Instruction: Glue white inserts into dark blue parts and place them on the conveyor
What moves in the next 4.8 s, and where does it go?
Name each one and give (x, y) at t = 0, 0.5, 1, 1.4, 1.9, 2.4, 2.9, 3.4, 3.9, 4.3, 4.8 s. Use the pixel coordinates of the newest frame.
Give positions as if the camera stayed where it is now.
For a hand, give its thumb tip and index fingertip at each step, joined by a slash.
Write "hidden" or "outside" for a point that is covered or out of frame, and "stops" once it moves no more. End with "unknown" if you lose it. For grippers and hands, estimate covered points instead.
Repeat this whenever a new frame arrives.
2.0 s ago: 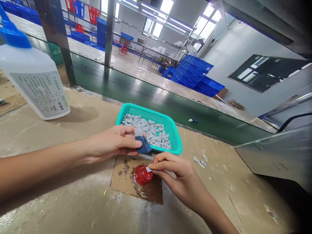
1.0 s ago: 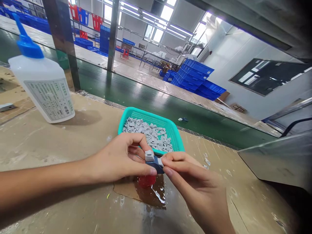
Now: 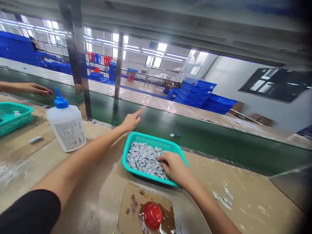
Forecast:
white glue bottle with blue nozzle: (67, 125) (67, 125) (91, 158) (110, 204) (110, 198) (109, 197) (86, 131) (80, 126) stops
dark blue part: (132, 144) (126, 132) (126, 132) (126, 132) (126, 132) (126, 132) (126, 132) (126, 132) hidden hidden hidden
dark blue part: (175, 136) (175, 136) (175, 136) (175, 136) (175, 136) (175, 136) (175, 136) (175, 136) (139, 122) (147, 149) (154, 167)
small white insert: hidden hidden (170, 153) (174, 153) (177, 151) (176, 149) (179, 155) (181, 179) (159, 207) (158, 208) (165, 213)
left hand: (139, 119)/(143, 108) (84, 131)/(63, 100) (86, 168)/(91, 142) (92, 198)/(120, 192) (93, 188)/(123, 187) (98, 191)/(121, 184) (94, 140)/(85, 118) (127, 125)/(137, 121) (137, 119)/(140, 115) (151, 146)/(154, 139) (156, 170)/(160, 162)
right hand: (163, 162)/(156, 164) (163, 157)/(159, 158) (169, 154)/(168, 151) (173, 154)/(172, 151) (176, 155)/(172, 147) (176, 153)/(175, 147) (180, 158)/(178, 155) (182, 182)/(177, 179) (166, 207)/(160, 211) (166, 206)/(160, 213) (175, 209)/(170, 218)

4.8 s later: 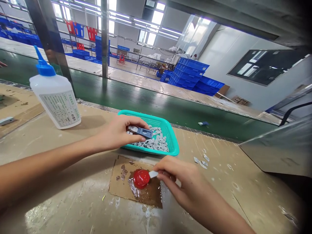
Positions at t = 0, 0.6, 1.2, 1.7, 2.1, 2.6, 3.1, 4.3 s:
dark blue part: (142, 133) (143, 149) (144, 148) (145, 130) (133, 93) (126, 97) stops
dark blue part: (203, 124) (203, 124) (203, 124) (203, 124) (203, 124) (203, 124) hidden (143, 131)
small white insert: (153, 174) (152, 145) (151, 147) (146, 133) hidden hidden hidden hidden
small white insert: hidden hidden hidden hidden hidden (156, 132) (186, 150) (146, 172)
left hand: (146, 139)/(149, 132) (143, 153)/(147, 144) (148, 154)/(149, 152) (146, 133)/(152, 140) (131, 93)/(135, 94) (157, 106)/(158, 101) (174, 112)/(171, 113) (147, 134)/(147, 127)
right hand: (162, 170)/(157, 177) (155, 148)/(151, 144) (151, 154)/(146, 145) (155, 136)/(155, 113) (149, 131)/(144, 130) (158, 135)/(155, 136) (187, 147)/(185, 149) (151, 171)/(147, 174)

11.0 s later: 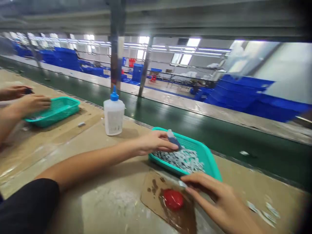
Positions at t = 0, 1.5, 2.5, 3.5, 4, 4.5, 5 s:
dark blue part: (174, 140) (185, 164) (193, 170) (168, 112) (159, 115) (151, 119) (151, 119)
dark blue part: (246, 154) (246, 154) (246, 154) (246, 154) (246, 154) (199, 119) (192, 151)
small white insert: (183, 184) (192, 201) (198, 171) hidden hidden hidden hidden
small white insert: hidden hidden hidden hidden (206, 157) (205, 188) (184, 200)
left hand: (182, 151)/(180, 146) (192, 174)/(183, 161) (203, 181)/(192, 171) (168, 111)/(170, 120) (168, 126)/(169, 121) (194, 120)/(199, 123) (194, 152)/(200, 158)
right hand: (188, 191)/(184, 189) (201, 198)/(198, 203) (207, 190)/(195, 175) (187, 163)/(179, 163) (208, 161)/(203, 160) (207, 191)/(201, 186) (190, 203)/(185, 206)

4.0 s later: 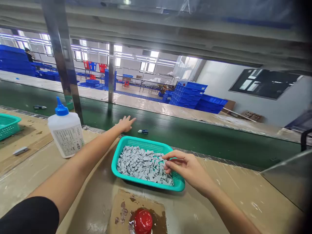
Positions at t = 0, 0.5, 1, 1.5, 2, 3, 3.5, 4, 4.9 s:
dark blue part: (119, 123) (111, 128) (111, 128) (111, 128) (111, 128) hidden hidden hidden hidden
dark blue part: (143, 131) (150, 122) (144, 161) (149, 168) (149, 169) (156, 189) (153, 174) (148, 159) (137, 136)
small white insert: (163, 159) (162, 195) (145, 216) (143, 216) (144, 215) (163, 188) (157, 174) (151, 162) (137, 137)
left hand: (135, 130)/(136, 125) (150, 123)/(156, 125) (148, 160)/(153, 166) (152, 171)/(158, 172) (153, 175)/(154, 166) (161, 197)/(160, 186) (160, 179)/(159, 172) (154, 159)/(154, 155) (140, 138)/(144, 130)
right hand: (164, 162)/(162, 161) (164, 197)/(159, 194) (150, 217)/(145, 224) (150, 215)/(142, 225) (153, 214)/(144, 222) (170, 195)/(164, 194) (217, 212)/(191, 192) outside (160, 165)/(155, 163)

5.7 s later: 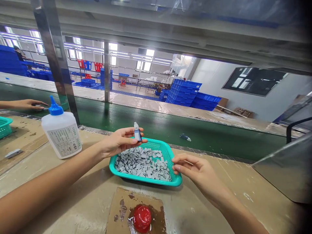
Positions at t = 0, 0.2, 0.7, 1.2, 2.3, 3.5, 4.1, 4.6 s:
dark blue part: (137, 133) (142, 141) (127, 132) (118, 126) (118, 126) hidden hidden hidden
dark blue part: (185, 137) (185, 137) (185, 137) hidden (121, 171) (149, 182) (149, 180) (150, 177)
small white insert: (137, 135) (142, 145) hidden hidden hidden hidden hidden hidden
small white insert: (173, 164) (173, 168) (179, 168) (182, 168) (141, 210) (162, 178) (155, 175) (155, 182)
left hand: (138, 141)/(143, 130) (146, 153)/(148, 137) (133, 125)/(131, 122) unknown
right hand: (174, 162)/(173, 163) (175, 167)/(173, 164) (181, 167)/(174, 161) (183, 169)/(179, 168) (149, 205)/(144, 218) (164, 181)/(162, 176) (161, 189)/(152, 181) (155, 181)/(148, 157)

